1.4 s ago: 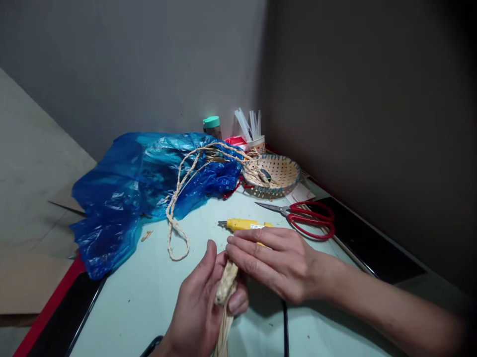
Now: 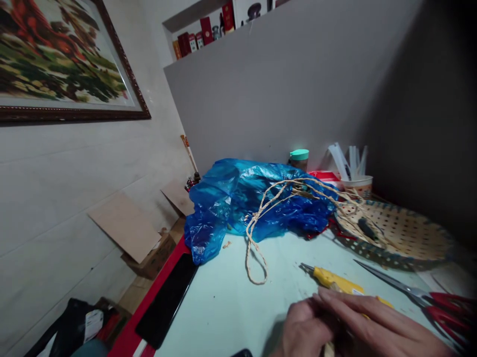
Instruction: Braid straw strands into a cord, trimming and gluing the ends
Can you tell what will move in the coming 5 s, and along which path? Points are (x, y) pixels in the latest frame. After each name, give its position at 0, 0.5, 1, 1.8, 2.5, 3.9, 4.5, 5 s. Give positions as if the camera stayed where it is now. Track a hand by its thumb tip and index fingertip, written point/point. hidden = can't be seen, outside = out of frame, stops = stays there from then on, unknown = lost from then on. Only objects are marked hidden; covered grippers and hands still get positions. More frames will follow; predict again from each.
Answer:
braided straw cord with loose ends: hidden (352, 340) (356, 350) (360, 345) (363, 336) outside outside outside

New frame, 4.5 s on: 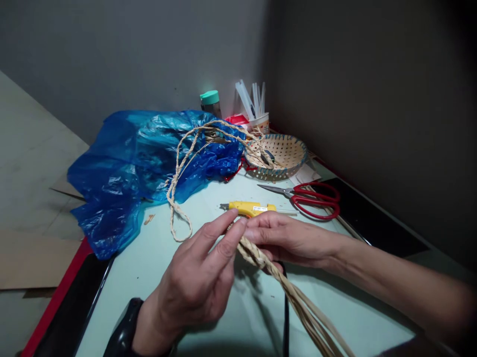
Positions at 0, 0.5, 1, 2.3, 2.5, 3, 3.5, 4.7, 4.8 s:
braided straw cord with loose ends: (265, 263) (265, 260) (268, 263) (251, 265) (253, 262) (252, 257) (252, 257) (244, 250) (244, 251)
left hand: (225, 255)/(248, 225) (235, 241)/(243, 222) (237, 247)/(247, 232) (224, 232)/(235, 229) (226, 233)/(233, 217) (237, 235)/(244, 228) (231, 234)/(235, 220) (223, 221)/(230, 219) (225, 222)/(228, 220)
right hand: (242, 235)/(253, 252) (239, 235)/(241, 254) (243, 243)/(240, 269) (235, 246)/(229, 275) (236, 246)/(227, 270) (239, 232)/(229, 274) (236, 238)/(229, 272) (236, 229)/(233, 276) (235, 227)/(226, 271)

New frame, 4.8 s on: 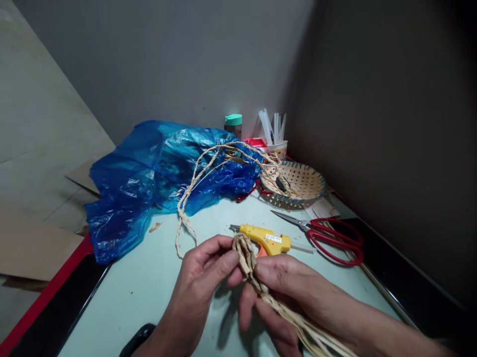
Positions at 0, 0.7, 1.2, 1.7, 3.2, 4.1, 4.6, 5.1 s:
braided straw cord with loose ends: (261, 290) (235, 294) (247, 277) (236, 297) (218, 296) (229, 325) (221, 330) (231, 340)
red-handled scissors: (321, 233) (321, 233) (321, 233) (321, 233) (312, 226) (277, 284) (277, 289) (282, 290)
left hand: (241, 249)/(245, 247) (254, 258)/(253, 270) (271, 282)/(269, 281) (223, 232)/(234, 232) (237, 248)/(242, 265) (241, 265)/(244, 296) (240, 267)/(239, 294) (246, 272)/(247, 310)
right hand: (253, 258)/(239, 310) (271, 246)/(251, 239) (265, 254)/(269, 264) (258, 337)/(257, 345) (322, 232)/(314, 227) (281, 302)/(266, 254) (282, 304)/(260, 281) (286, 301)/(265, 277)

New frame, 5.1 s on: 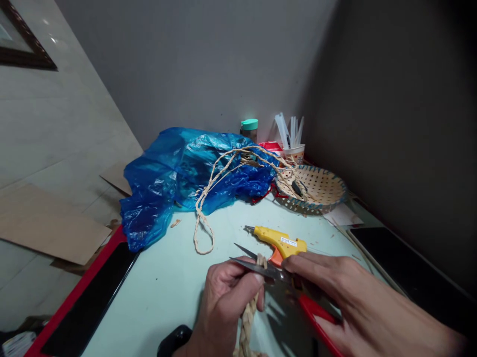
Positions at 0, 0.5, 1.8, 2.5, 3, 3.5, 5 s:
braided straw cord with loose ends: (247, 327) outside outside (178, 283) (125, 348) (156, 295) (229, 263)
red-handled scissors: (296, 288) (308, 311) (325, 241) (338, 233) stops
left hand: (261, 269)/(261, 304) (262, 279)/(265, 310) (236, 263)/(244, 267) (142, 217)/(143, 218) (111, 228)/(107, 236) (118, 198)/(126, 198) (231, 240)/(234, 255)
right hand: (300, 301)/(279, 277) (312, 311)/(312, 320) (323, 245)/(321, 240) (294, 236)/(266, 224) (207, 241)/(205, 228) outside (277, 272)/(295, 280)

